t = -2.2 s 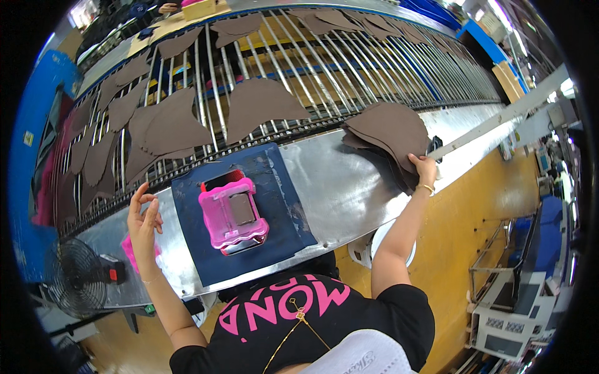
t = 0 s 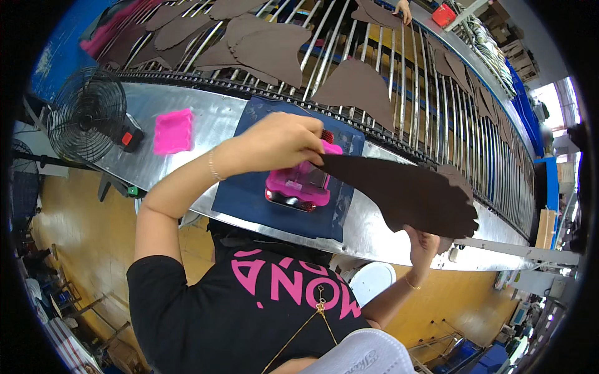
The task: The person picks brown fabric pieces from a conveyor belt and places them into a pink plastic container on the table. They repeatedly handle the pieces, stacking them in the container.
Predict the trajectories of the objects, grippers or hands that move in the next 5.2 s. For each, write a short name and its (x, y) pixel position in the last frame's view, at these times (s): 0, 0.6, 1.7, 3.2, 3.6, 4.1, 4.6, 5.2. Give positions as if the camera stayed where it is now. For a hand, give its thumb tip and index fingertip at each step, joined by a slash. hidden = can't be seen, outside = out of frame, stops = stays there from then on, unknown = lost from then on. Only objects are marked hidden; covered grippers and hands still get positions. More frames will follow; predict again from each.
brown fabric piece: (412, 194) (419, 84) (312, 76) stops
brown fabric piece: (456, 180) (456, 180) (452, 195) (296, 115) (395, 195) (447, 157) (353, 57) (326, 55)
left hand: (317, 162)/(316, 154) (299, 40)/(298, 19) (250, 79)/(251, 60) (203, 111)/(204, 110) (309, 152)/(310, 146) (436, 92)/(439, 91) (337, 19)/outside (220, 79)/(221, 50)
right hand: (403, 229)/(409, 225) (429, 131)/(432, 133) (444, 220)/(454, 230) (356, 170)/(351, 159) (400, 224)/(404, 219) (462, 198)/(466, 199) (357, 85)/(362, 78) (414, 139)/(415, 145)

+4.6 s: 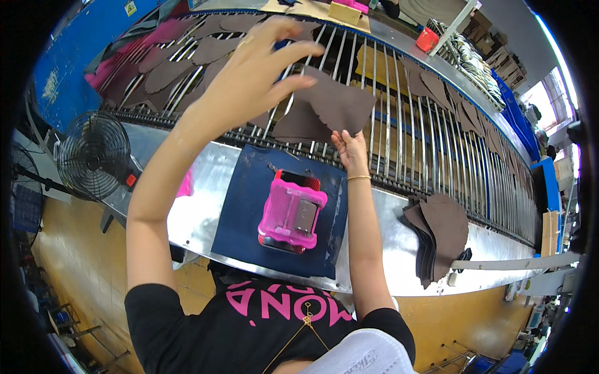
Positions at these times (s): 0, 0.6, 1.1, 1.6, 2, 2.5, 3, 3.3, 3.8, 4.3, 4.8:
brown fabric piece: (339, 103) (314, 101) (314, 101) (314, 101) (314, 101) (314, 101) (314, 101) (314, 101) hidden hidden hidden
brown fabric piece: (446, 227) (446, 227) (444, 223) (457, 196) (331, 122) (290, 170) (396, 238) (439, 221) (337, 105) (313, 110) (300, 106)
brown fabric piece: hidden hidden hidden hidden (443, 226) (443, 226) (443, 226) (443, 226) (443, 226) (446, 222) (442, 169)
left hand: (308, 81)/(316, 56) (213, 137)/(213, 109) (240, 152)/(242, 124) (257, 163)/(261, 130) (227, 144)/(233, 141) (192, 166)/(195, 161) (311, 215)/(316, 208) (409, 215)/(418, 164) (308, 99)/(310, 95) (289, 104)/(275, 95) (313, 129)/(312, 105)
right hand: (343, 130)/(348, 122) (400, 177)/(403, 183) (438, 253)/(448, 262) (450, 232)/(456, 232) (358, 198)/(366, 184) (329, 211)/(328, 206) (423, 257)/(423, 252) (468, 262)/(468, 259) (448, 256)/(458, 261) (445, 256)/(457, 266) (460, 226)/(460, 219)

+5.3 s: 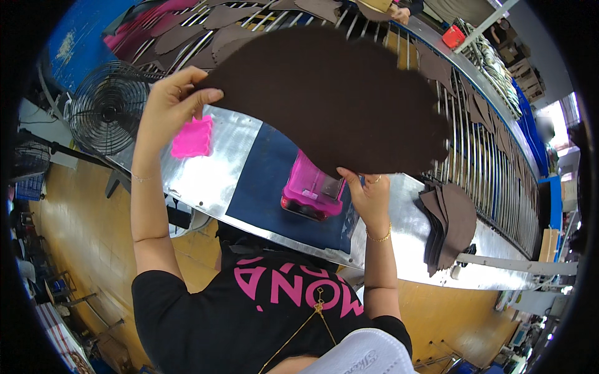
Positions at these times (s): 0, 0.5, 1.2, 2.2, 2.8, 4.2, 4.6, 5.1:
brown fabric piece: (332, 98) (384, 183) (444, 186) (298, 36) (283, 25) stops
brown fabric piece: (458, 217) (458, 217) (458, 217) (458, 217) (454, 220) (445, 124) (331, 95) (375, 181)
left hand: (218, 92)/(216, 87) (295, 155)/(297, 149) (431, 159)/(431, 141) (282, 39)/(285, 40) (263, 37)/(267, 36) (333, 106)/(334, 81) (218, 89)/(219, 83) (292, 150)/(292, 146)
right hand: (341, 171)/(345, 166) (387, 220)/(390, 214) (491, 222)/(493, 216) (450, 247)/(452, 248) (444, 249)/(449, 260) (455, 191)/(449, 187) (345, 171)/(347, 165) (385, 216)/(388, 210)

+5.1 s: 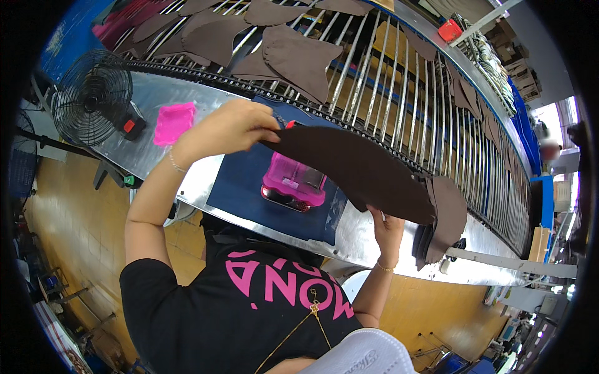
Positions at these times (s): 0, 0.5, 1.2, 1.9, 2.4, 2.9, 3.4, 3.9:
brown fabric piece: (360, 170) (450, 155) (374, 105) stops
brown fabric piece: (449, 211) (449, 211) (449, 211) (451, 211) (392, 86) (285, 147) (367, 180) (452, 196)
left hand: (272, 137)/(272, 133) (351, 140)/(355, 124) (215, 96)/(221, 81) (244, 103)/(254, 90) (275, 96)/(275, 73) (178, 95)/(182, 92) (280, 139)/(283, 131) (394, 133)/(393, 128)
right hand: (372, 206)/(375, 200) (460, 211)/(463, 205) (437, 166)/(444, 165) (442, 238)/(450, 243) (406, 165)/(406, 156) (324, 169)/(318, 148) (377, 208)/(379, 202) (469, 232)/(467, 235)

